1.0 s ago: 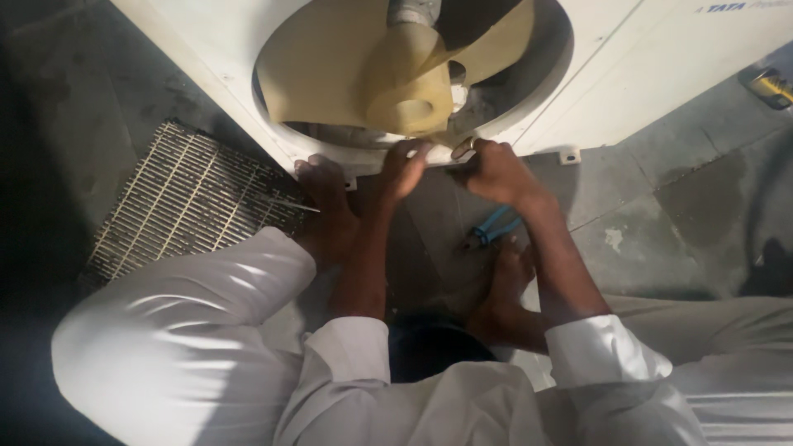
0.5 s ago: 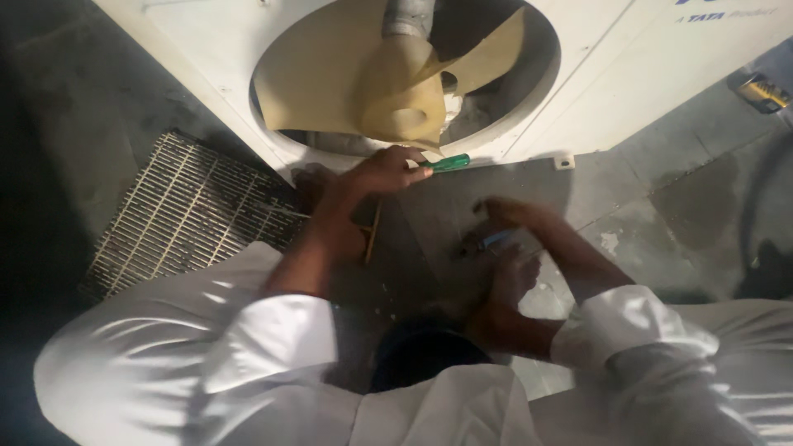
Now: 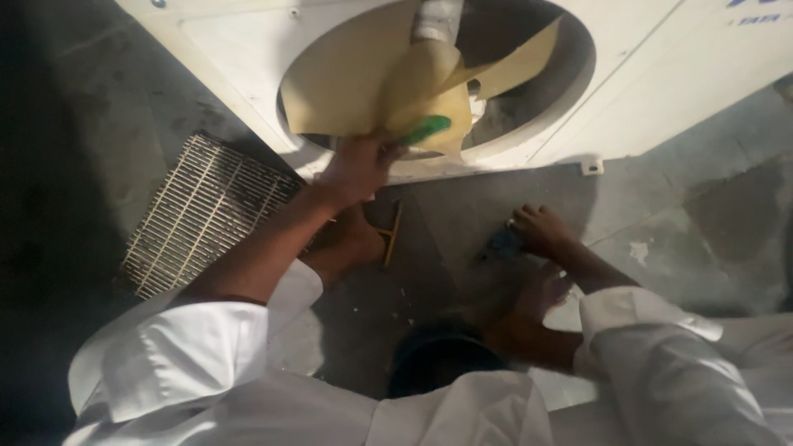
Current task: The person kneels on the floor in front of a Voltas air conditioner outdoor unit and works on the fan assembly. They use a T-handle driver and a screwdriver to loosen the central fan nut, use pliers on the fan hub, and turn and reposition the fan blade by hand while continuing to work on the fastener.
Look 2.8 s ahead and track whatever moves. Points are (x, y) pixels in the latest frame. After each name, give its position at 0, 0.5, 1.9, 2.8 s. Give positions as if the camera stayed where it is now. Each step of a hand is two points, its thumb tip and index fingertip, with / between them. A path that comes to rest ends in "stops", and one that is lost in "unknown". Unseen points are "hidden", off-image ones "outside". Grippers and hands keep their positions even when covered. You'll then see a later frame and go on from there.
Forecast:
green-handled screwdriver: (416, 133) (409, 131) (404, 160) (473, 255)
blue-handled pliers: (503, 242) (492, 229) (501, 202) (518, 229)
left hand: (402, 149)/(401, 140) (400, 147)/(392, 134) (393, 178)/(380, 180) (417, 149)/(400, 126)
right hand: (519, 249)/(510, 226) (521, 235)/(514, 210) (538, 209)/(539, 189) (444, 143)/(447, 93)

